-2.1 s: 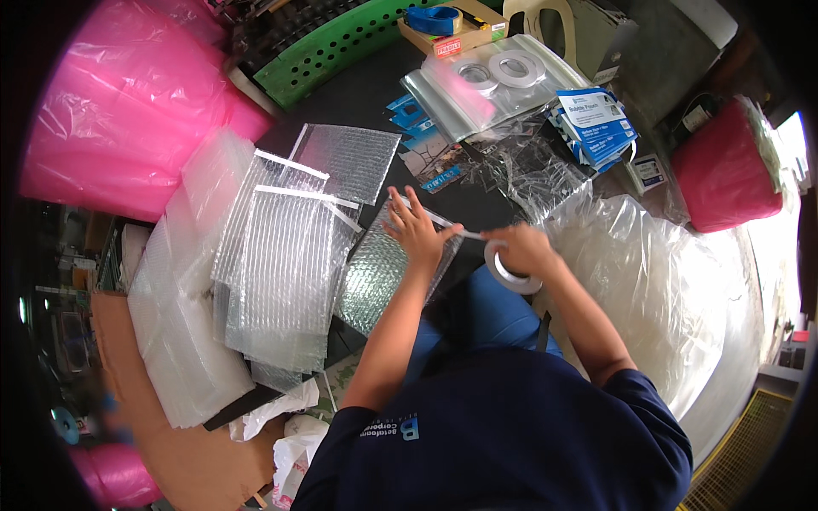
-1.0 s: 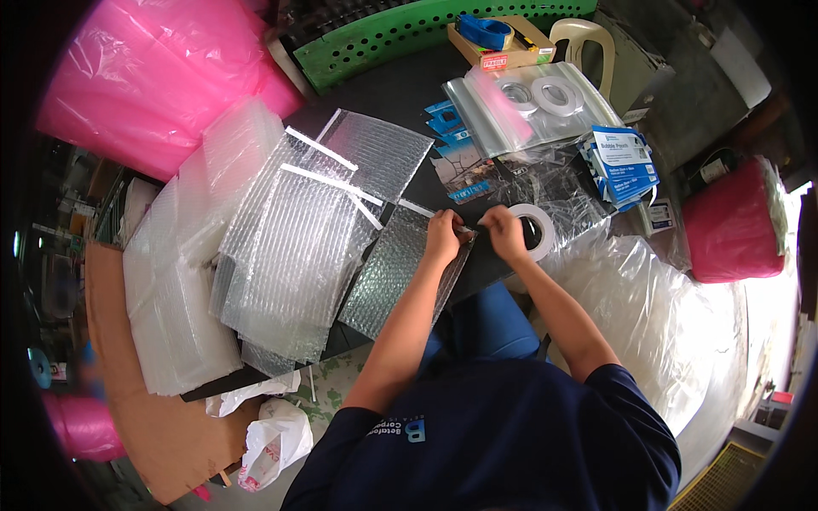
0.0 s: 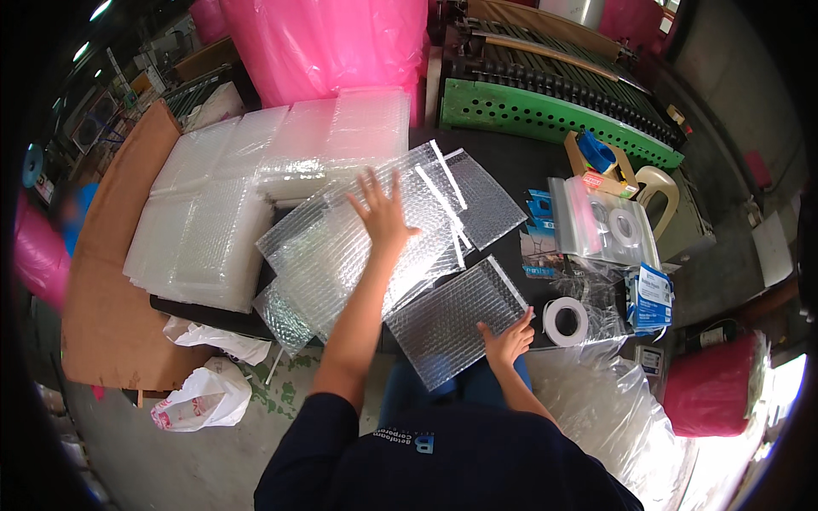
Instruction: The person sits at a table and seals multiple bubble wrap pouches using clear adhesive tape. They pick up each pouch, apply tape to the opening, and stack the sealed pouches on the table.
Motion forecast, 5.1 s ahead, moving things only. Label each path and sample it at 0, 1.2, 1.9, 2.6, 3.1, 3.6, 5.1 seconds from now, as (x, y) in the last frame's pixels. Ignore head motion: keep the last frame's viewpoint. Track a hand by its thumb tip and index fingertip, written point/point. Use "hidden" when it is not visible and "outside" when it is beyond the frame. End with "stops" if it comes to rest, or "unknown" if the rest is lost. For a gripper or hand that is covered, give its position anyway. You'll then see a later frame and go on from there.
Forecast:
bubble wrap pouches: (456, 322) (540, 306) (590, 284) (524, 273) (526, 320) (476, 283) (522, 277)
bubble wrap pouches: (483, 199) (483, 199) (483, 199) (483, 199) (483, 199) (483, 199) (512, 211)
left hand: (420, 230)/(392, 172) (509, 320)/(484, 259) (388, 267)/(370, 232) (454, 290)/(450, 241) (480, 334)/(475, 283) (460, 292)/(447, 287) (404, 240)/(393, 195)
right hand: (483, 328)/(534, 309) (568, 298)/(572, 273) (591, 312)/(610, 290) (538, 295)/(561, 259) (543, 303)/(534, 279) (578, 308)/(585, 289) (545, 241)/(544, 227)

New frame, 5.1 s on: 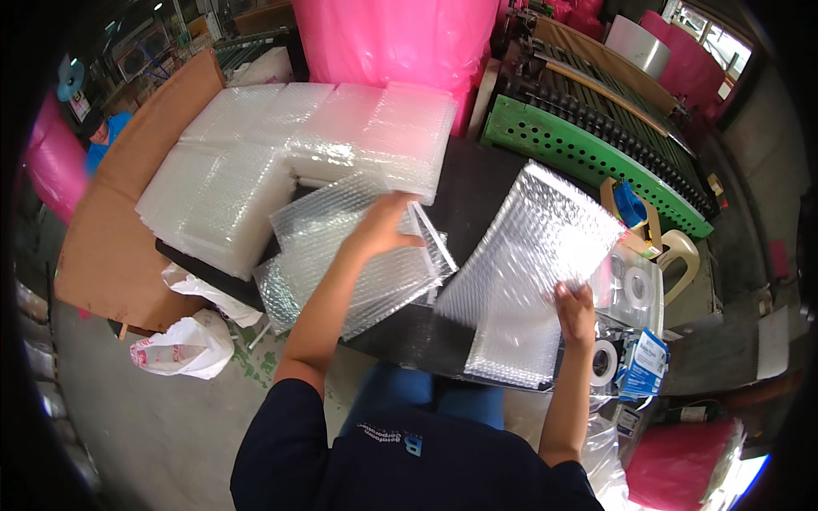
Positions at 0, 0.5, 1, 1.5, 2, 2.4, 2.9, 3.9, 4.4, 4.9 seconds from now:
bubble wrap pouches: (534, 249) (481, 334) (403, 302) (428, 324) (433, 353) (436, 349) (413, 295) (530, 324) stops
bubble wrap pouches: (335, 249) (335, 249) (335, 249) (335, 249) (335, 249) (335, 249) (335, 249) (335, 249) (363, 264) (407, 316)
left hand: (420, 251)/(420, 203) (378, 257)/(373, 217) (380, 326)/(366, 278) (400, 349)/(393, 322) (350, 283)/(330, 236) (331, 291)/(331, 271) (389, 337)/(381, 303) (445, 278)/(423, 237) (341, 248)/(339, 232) (353, 318)/(353, 288)
right hand: (558, 289)/(561, 274) (515, 362)/(516, 353) (444, 329)/(483, 293) (442, 351)/(467, 312) (446, 357)/(456, 336) (435, 362)/(446, 336) (432, 342)/(455, 306) (575, 337)/(577, 324) (580, 373)/(583, 366) (402, 374)/(435, 329)

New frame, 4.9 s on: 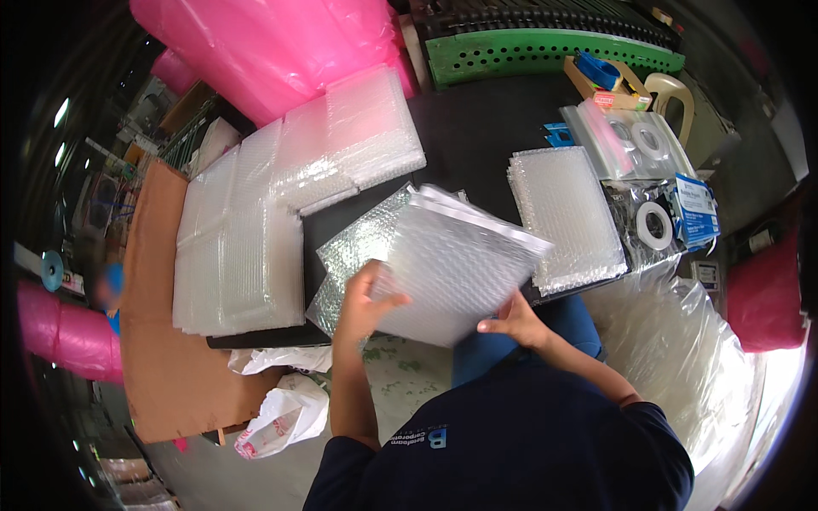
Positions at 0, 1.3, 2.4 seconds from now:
bubble wrap pouches: (454, 268) (430, 273) (414, 297)
left hand: (408, 299)/(394, 273) (386, 272)/(379, 257) (418, 301)/(393, 273)
right hand: (480, 325)/(487, 269) (487, 280)/(495, 240) (463, 295)/(461, 248)

